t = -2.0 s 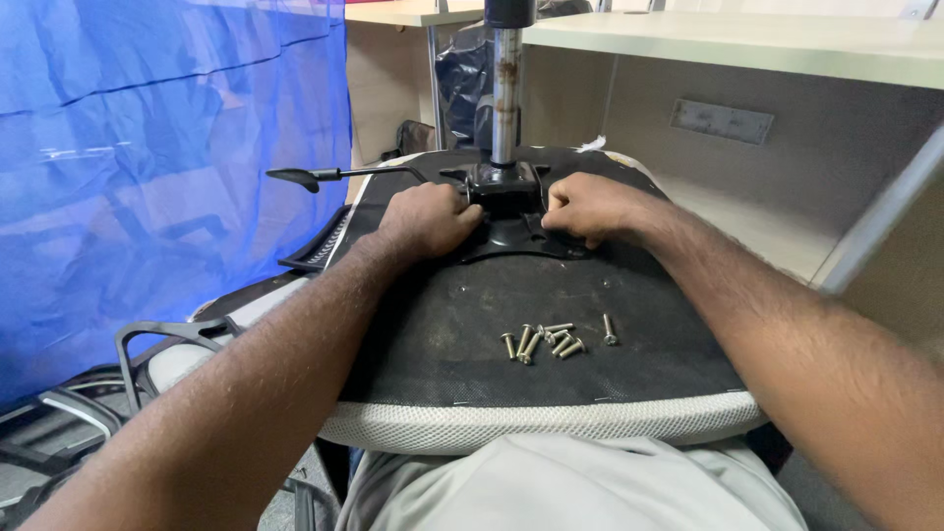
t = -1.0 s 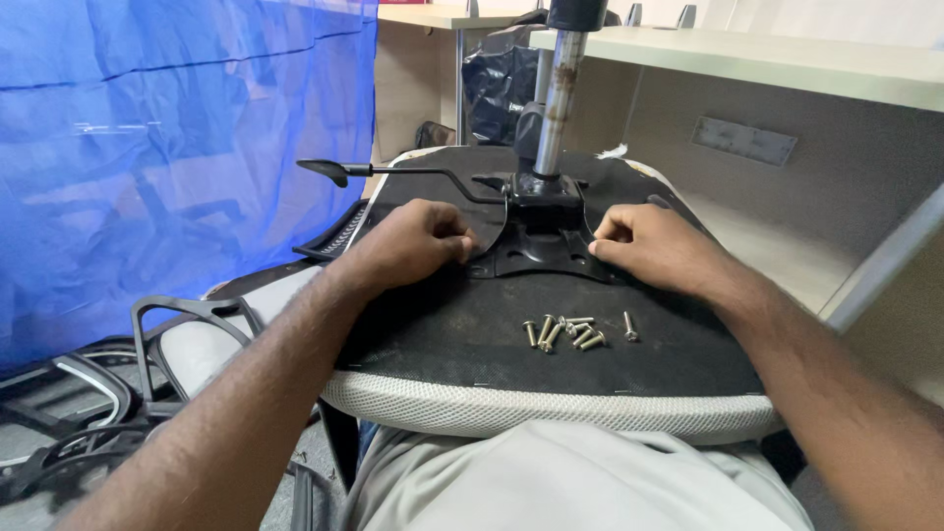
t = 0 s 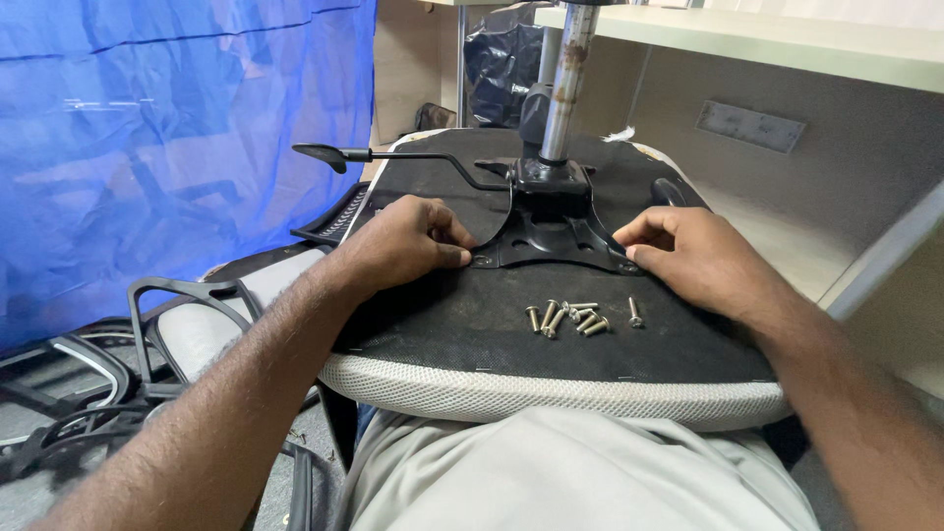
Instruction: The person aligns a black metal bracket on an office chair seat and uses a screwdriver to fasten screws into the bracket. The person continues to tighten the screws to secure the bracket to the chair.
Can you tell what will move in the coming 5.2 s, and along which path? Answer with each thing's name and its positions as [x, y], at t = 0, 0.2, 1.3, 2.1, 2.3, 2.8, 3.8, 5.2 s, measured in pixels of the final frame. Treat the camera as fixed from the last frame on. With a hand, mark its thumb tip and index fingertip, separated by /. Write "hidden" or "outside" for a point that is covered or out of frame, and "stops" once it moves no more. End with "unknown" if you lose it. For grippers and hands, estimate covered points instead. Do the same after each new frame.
right hand: [625, 254]/[621, 247] [640, 259]/[631, 246] [643, 272]/[631, 244] [645, 277]/[631, 245] [646, 278]/[628, 246] [634, 278]/[624, 247] [631, 277]/[628, 274] [629, 277]/[627, 277]

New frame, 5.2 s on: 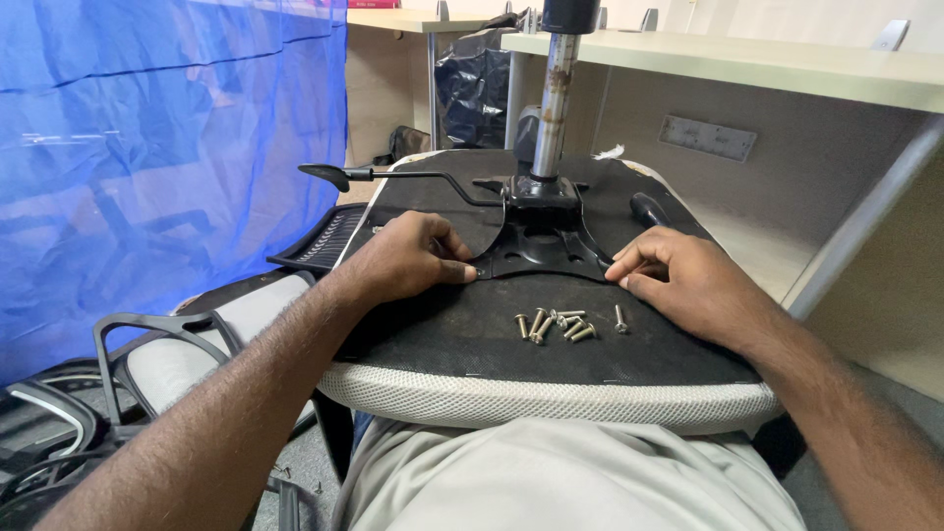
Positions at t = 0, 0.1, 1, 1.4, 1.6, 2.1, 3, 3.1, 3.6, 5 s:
black-handled screwdriver: [652, 214] [652, 214] [647, 199] [674, 145] [694, 115] [714, 112] [702, 117] [698, 122] [699, 125] [704, 136]
silver screw: [619, 317] [619, 317] [619, 317] [619, 264] [618, 241] [624, 244] [621, 252] [624, 257] [624, 263] [624, 266]
left hand: [471, 274]/[458, 260] [472, 271]/[458, 260] [581, 277]/[612, 283] [621, 312]/[626, 305] [625, 252]/[623, 249] [622, 242]/[623, 237] [621, 248]/[628, 236] [624, 252]/[626, 243] [622, 259]/[625, 245] [621, 264]/[620, 253]
right hand: [619, 281]/[616, 281] [627, 276]/[624, 275] [642, 195]/[654, 165] [679, 124]/[723, 71] [710, 106]/[766, 42] [730, 83]/[801, 22] [692, 116]/outside [691, 122]/outside [687, 126]/[779, 11] [720, 118]/[791, 30]

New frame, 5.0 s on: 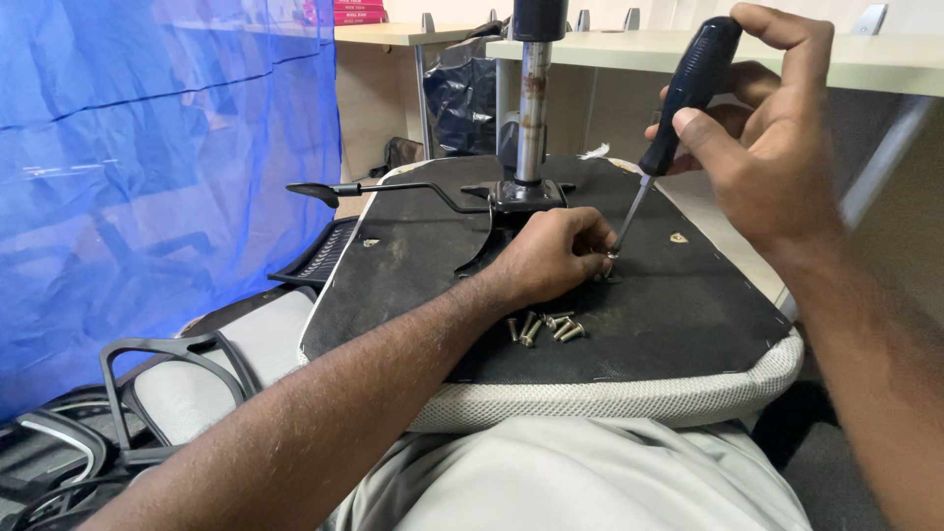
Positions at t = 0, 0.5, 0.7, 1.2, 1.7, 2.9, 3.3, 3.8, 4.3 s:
black-handled screwdriver: [667, 136] [643, 170] [673, 141] [693, 132] [673, 159] [708, 119] [686, 131] [682, 135] [671, 135]
silver screw: [609, 264] [618, 278] [621, 268] [614, 280] [614, 280] [614, 243] [613, 258] stops
left hand: [605, 262]/[604, 251] [607, 263]/[611, 255] [605, 281]/[614, 268] [593, 279]/[615, 257] [590, 283]/[593, 245] [608, 245]/[608, 242] [608, 255]/[608, 249] stops
right hand: [684, 117]/[742, 31] [632, 149]/[669, 58] [667, 118]/[724, 35] [698, 106]/[767, 29] [674, 129]/[732, 55] [728, 90]/[803, 24] [693, 108]/[770, 30] [684, 111]/[757, 29] [672, 115]/[741, 39]

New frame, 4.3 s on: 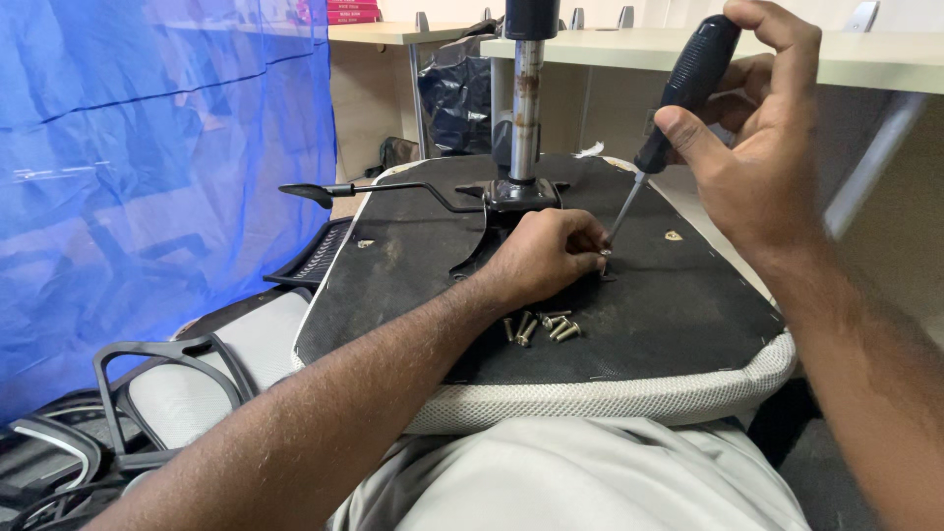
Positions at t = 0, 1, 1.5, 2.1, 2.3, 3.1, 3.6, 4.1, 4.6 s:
black-handled screwdriver: [664, 134] [660, 133] [650, 134] [643, 137] [636, 137] [635, 139] [634, 144] [642, 143] [634, 139]
left hand: [600, 261]/[599, 247] [601, 261]/[605, 251] [598, 261]/[600, 254] [595, 261]/[600, 246] [599, 265]/[598, 251] [597, 263]/[598, 252] [605, 264]/[595, 257] [606, 267]/[596, 255] [606, 196]/[600, 167]
right hand: [664, 115]/[731, 38] [655, 97]/[711, 31] [664, 105]/[697, 26] [629, 107]/[680, 13] [611, 124]/[661, 20] [642, 92]/[657, 15] [622, 87]/[649, 21] [657, 106]/[667, 10] [615, 108]/[640, 2]

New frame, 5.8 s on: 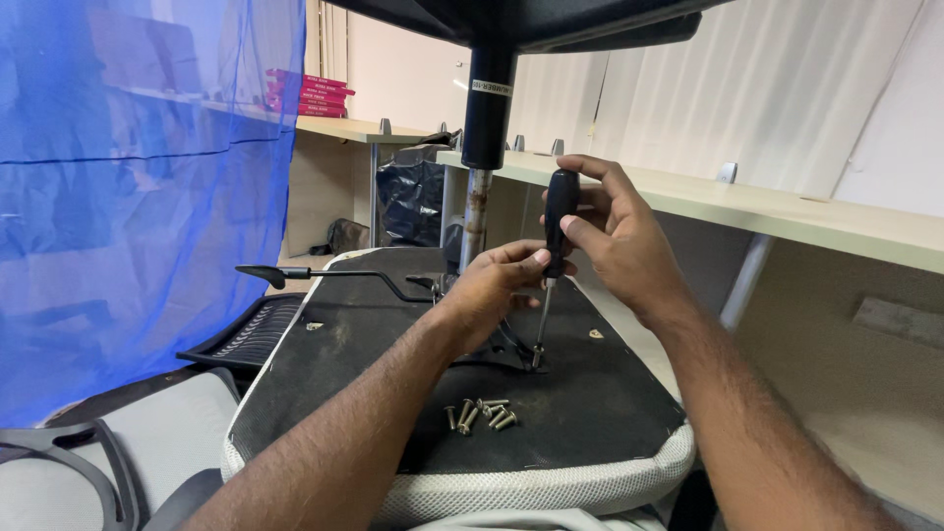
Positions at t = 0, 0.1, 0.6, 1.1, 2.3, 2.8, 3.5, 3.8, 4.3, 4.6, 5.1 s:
left hand: [544, 253]/[562, 255] [548, 253]/[563, 261] [568, 261]/[554, 253] [550, 259]/[562, 262] [555, 260]/[572, 266] [541, 251]/[558, 269] [553, 265]/[555, 261] [548, 262]/[562, 263] [538, 254]/[568, 266] [551, 266]/[535, 251] [561, 275]/[537, 238]
right hand: [567, 222]/[562, 162] [560, 221]/[561, 162] [538, 223]/[561, 164] [569, 221]/[561, 167] [580, 231]/[577, 166] [552, 235]/[560, 176] [540, 221]/[556, 168] [563, 222]/[561, 168] [572, 214]/[561, 168] [546, 216]/[560, 169] [536, 213]/[558, 171]

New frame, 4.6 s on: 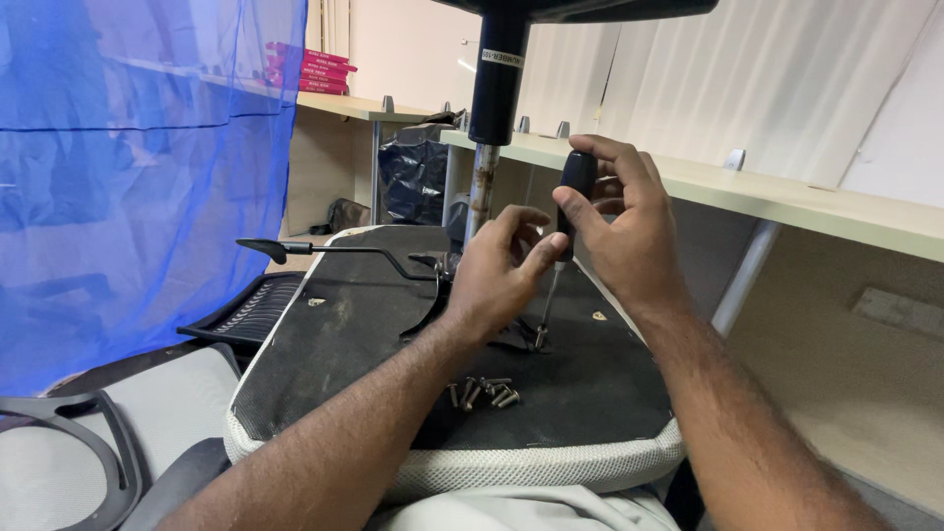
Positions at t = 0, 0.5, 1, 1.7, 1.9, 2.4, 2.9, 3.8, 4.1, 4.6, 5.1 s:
left hand: [560, 246]/[543, 230] [570, 255]/[547, 217] [552, 240]/[555, 232] [546, 226]/[559, 233] [561, 241]/[541, 234] [570, 250]/[549, 240] [549, 236]/[573, 243] [570, 247]/[555, 231] [547, 238]/[562, 236] [566, 237]/[562, 229] [580, 261]/[554, 241]
right hand: [558, 194]/[575, 144] [548, 190]/[572, 147] [594, 187]/[600, 133] [566, 199]/[570, 143] [554, 200]/[568, 143] [550, 195]/[575, 142] [573, 198]/[573, 131] [542, 197]/[573, 143] [566, 194]/[566, 137] [561, 189]/[574, 138] [538, 203]/[578, 149]

